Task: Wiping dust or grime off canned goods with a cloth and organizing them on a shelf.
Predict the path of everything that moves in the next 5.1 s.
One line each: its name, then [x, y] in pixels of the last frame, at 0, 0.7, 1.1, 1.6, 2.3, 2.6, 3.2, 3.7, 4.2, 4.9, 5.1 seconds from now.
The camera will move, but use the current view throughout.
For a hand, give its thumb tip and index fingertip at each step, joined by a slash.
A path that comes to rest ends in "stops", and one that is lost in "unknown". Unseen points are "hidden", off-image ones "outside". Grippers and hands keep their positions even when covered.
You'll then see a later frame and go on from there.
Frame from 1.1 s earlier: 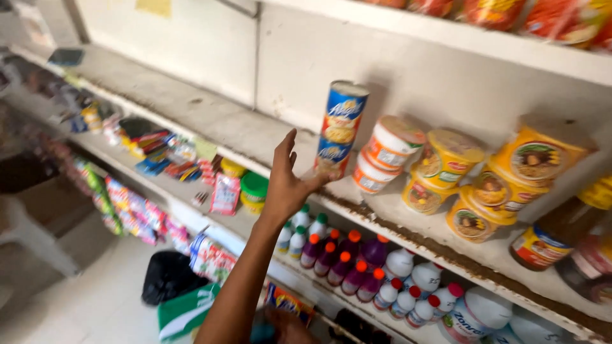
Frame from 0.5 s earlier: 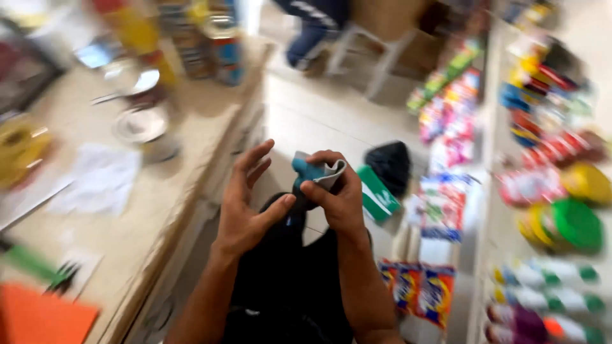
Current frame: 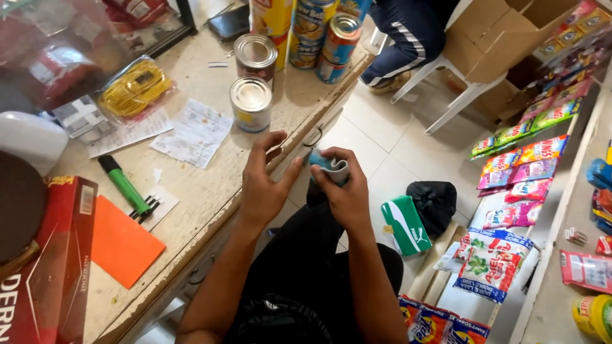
blue and grey cloth: [326, 168] [346, 148] [334, 148] [302, 127] [301, 120] [292, 120] [361, 146] [452, 238] [434, 237] [422, 247] [425, 247]
red and yellow Alaska milk can: [272, 14] [272, 14] [272, 14] [272, 14] outside outside [389, 150] [380, 203] [363, 217] [359, 221] [357, 222]
left hand: [301, 160]/[282, 131] [346, 170]/[327, 127] [335, 159]/[331, 126] [305, 133]/[296, 109] [303, 128]/[300, 115] [294, 128]/[293, 120] [357, 131]/[382, 134] [388, 221]/[406, 210] [373, 231]/[389, 224] [372, 240]/[385, 224] [368, 241]/[382, 224]
right hand: [308, 170]/[321, 155] [341, 138]/[348, 122] [326, 136]/[336, 122] [323, 28]/outside outside outside [435, 149]/[468, 123] [448, 228]/[462, 207] [452, 253]/[457, 243] [435, 266]/[439, 258] [426, 258]/[431, 253]

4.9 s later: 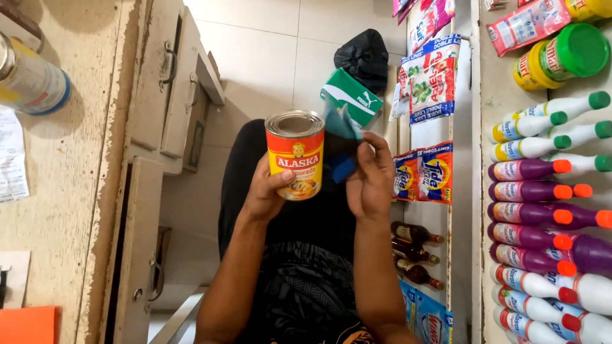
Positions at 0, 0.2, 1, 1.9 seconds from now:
blue and grey cloth: [342, 141] [340, 142] [354, 151] [358, 166]
red and yellow Alaska milk can: [295, 156] [294, 157] [305, 157] [309, 140]
left hand: [293, 176]/[299, 149] [289, 181]/[297, 151] [304, 179]/[306, 153] [324, 167]/[298, 127]
right hand: [364, 149]/[363, 138] [348, 151]/[348, 143] [380, 154]/[373, 144] [362, 183]/[369, 172]

